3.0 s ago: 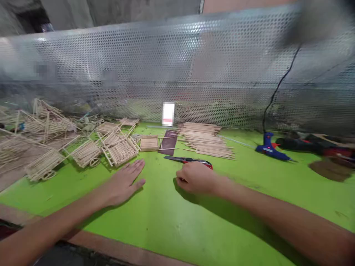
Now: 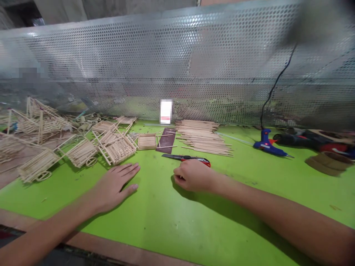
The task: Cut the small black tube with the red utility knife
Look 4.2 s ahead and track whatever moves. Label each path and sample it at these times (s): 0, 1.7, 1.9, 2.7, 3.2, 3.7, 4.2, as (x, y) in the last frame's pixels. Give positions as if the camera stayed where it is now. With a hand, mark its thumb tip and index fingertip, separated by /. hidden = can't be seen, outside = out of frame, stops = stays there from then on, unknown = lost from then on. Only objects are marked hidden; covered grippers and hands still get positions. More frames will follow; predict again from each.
red utility knife: (189, 158) (189, 158) (189, 158) (189, 158) (189, 158) (186, 159) (196, 149)

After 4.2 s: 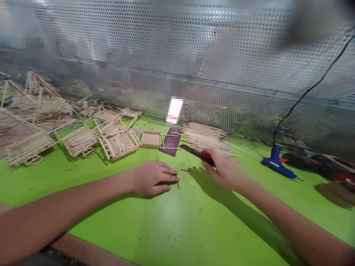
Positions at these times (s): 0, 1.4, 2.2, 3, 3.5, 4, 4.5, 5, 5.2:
red utility knife: (203, 156) (196, 190) (188, 189) (187, 189) (191, 190) (192, 190) (192, 190) (189, 188) (183, 187)
short wooden stick: (178, 182) (179, 189) (174, 185) (178, 187) (176, 186) (175, 186) (175, 188) (176, 188) (171, 187)
left hand: (171, 187)/(181, 182) (176, 189)/(173, 189) (167, 188)/(164, 191) (178, 192)/(177, 187) (176, 193)/(177, 187) (178, 193)/(176, 183) (175, 188)/(169, 188) (173, 188)/(169, 190) (166, 188)/(162, 189)
right hand: (203, 161)/(200, 154) (203, 191)/(197, 193) (193, 192)/(189, 194) (190, 194)/(190, 194) (195, 192)/(195, 195) (191, 191)/(194, 194) (191, 190)/(193, 193) (191, 189)/(194, 192) (183, 187)/(186, 189)

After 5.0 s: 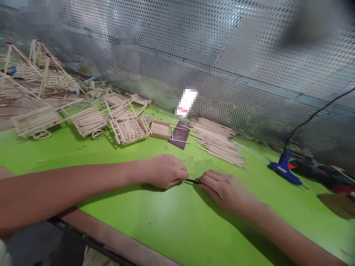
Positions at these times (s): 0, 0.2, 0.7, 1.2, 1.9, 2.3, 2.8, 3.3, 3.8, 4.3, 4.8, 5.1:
red utility knife: (199, 182) (193, 180) (176, 177) (176, 177) (185, 181) (185, 181) (179, 178) (168, 173) (199, 173) (213, 153) (218, 167) (218, 167)
short wooden stick: (184, 180) (179, 179) (170, 172) (171, 173) (173, 173) (173, 176) (167, 173) (163, 168) (185, 173) (182, 173) (187, 171) (192, 173)
left hand: (181, 181)/(176, 181) (173, 179)/(170, 180) (163, 177)/(159, 173) (172, 180)/(170, 175) (164, 152)/(162, 158) (174, 174)/(170, 175) (165, 173)/(158, 175) (166, 160)/(163, 162) (187, 171)/(191, 166) (184, 176)/(178, 175) (189, 175)/(191, 173) (191, 177)/(194, 171)
right hand: (199, 183)/(201, 186) (192, 180)/(193, 183) (175, 179)/(179, 180) (176, 179)/(179, 179) (184, 182)/(187, 182) (185, 182)/(188, 183) (177, 179)/(180, 181) (168, 174)/(170, 174) (197, 172)/(197, 178) (207, 152)/(206, 161) (194, 166)/(190, 167) (189, 171)/(189, 178)

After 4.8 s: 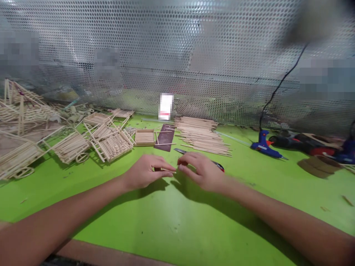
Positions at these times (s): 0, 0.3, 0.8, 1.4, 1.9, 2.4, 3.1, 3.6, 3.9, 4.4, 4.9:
short wooden stick: (171, 171) (176, 172) (172, 176) (175, 173) (173, 176) (173, 176) (177, 171) (173, 173) (173, 173) (172, 174) (171, 181)
left hand: (174, 175)/(177, 172) (175, 176)/(179, 170) (164, 174)/(162, 173) (169, 182)/(175, 180) (166, 174)/(170, 172) (161, 167)/(164, 170) (156, 164)/(160, 166) (147, 163)/(156, 165) (132, 144)/(143, 145) (123, 134)/(128, 136) (154, 166)/(155, 169)
right hand: (178, 164)/(177, 166) (174, 171)/(177, 177) (175, 174)/(181, 179) (174, 175)/(180, 180) (173, 174)/(180, 179) (173, 174)/(181, 180) (178, 170)/(176, 173) (175, 171)/(175, 175) (175, 172)/(176, 176) (174, 174)/(174, 176) (174, 178)/(169, 178)

